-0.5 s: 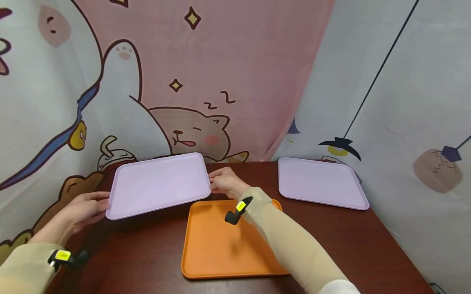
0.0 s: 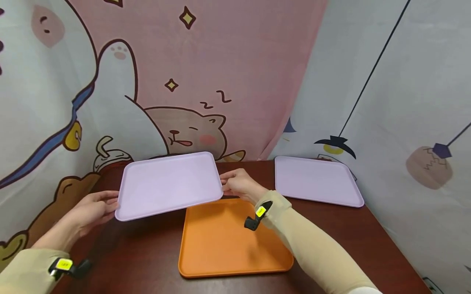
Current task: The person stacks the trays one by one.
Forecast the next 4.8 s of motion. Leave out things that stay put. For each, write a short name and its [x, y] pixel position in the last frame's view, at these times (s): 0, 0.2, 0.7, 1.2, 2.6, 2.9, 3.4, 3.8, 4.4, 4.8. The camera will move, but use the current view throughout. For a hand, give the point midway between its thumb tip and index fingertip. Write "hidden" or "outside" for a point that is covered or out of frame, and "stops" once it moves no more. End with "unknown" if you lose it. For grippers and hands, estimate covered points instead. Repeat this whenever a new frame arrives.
lavender plastic tray: [169, 185] [175, 186] [191, 188] [207, 191] [230, 211] [231, 218] [233, 226] [233, 229] stops
left hand: [123, 199] [128, 199] [145, 201] [161, 204] [184, 222] [186, 230] [187, 238] [187, 242] [187, 245] [187, 246]
right hand: [223, 184] [229, 185] [247, 190] [263, 196] [290, 223] [292, 229] [292, 238] [292, 241] stops

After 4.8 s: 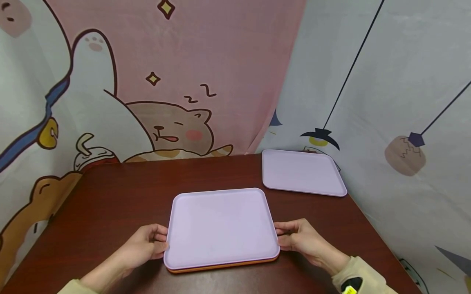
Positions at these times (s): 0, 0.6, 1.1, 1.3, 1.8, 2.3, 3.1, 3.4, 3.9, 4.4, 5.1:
left hand: [174, 242] [174, 244] [174, 244] [174, 244] [173, 242] [188, 222] [231, 189] [240, 184] [248, 179] [255, 176] [264, 177]
right hand: [279, 234] [280, 234] [280, 235] [280, 236] [281, 235] [291, 219] [334, 186] [342, 187] [347, 188] stops

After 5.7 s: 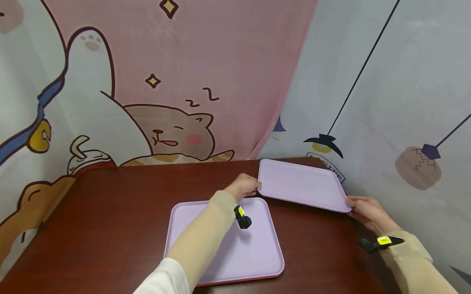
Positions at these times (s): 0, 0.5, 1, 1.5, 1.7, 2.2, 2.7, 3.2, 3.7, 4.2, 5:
lavender plastic tray: [302, 185] [303, 186] [301, 185] [295, 186] [290, 186] [282, 185] [267, 187] [253, 192] [242, 197] [235, 201] [227, 209]
left hand: [266, 184] [265, 184] [264, 184] [256, 189] [252, 189] [241, 187] [225, 188] [208, 196] [196, 202] [186, 209] [177, 220]
right hand: [352, 199] [354, 202] [353, 202] [349, 202] [346, 201] [336, 199] [322, 199] [309, 203] [301, 206] [295, 210] [290, 216]

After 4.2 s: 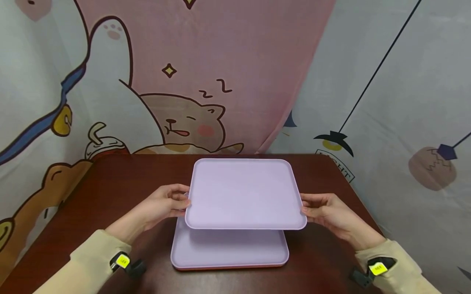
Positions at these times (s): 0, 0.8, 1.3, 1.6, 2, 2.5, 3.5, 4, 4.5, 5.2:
lavender plastic tray: [244, 192] [236, 199] [235, 202] [235, 202] [233, 208] [232, 215] [231, 222] stops
left hand: [197, 198] [188, 207] [186, 209] [186, 210] [185, 216] [185, 223] [184, 230] stops
right hand: [303, 204] [298, 210] [298, 212] [298, 212] [295, 217] [293, 224] [290, 232] stops

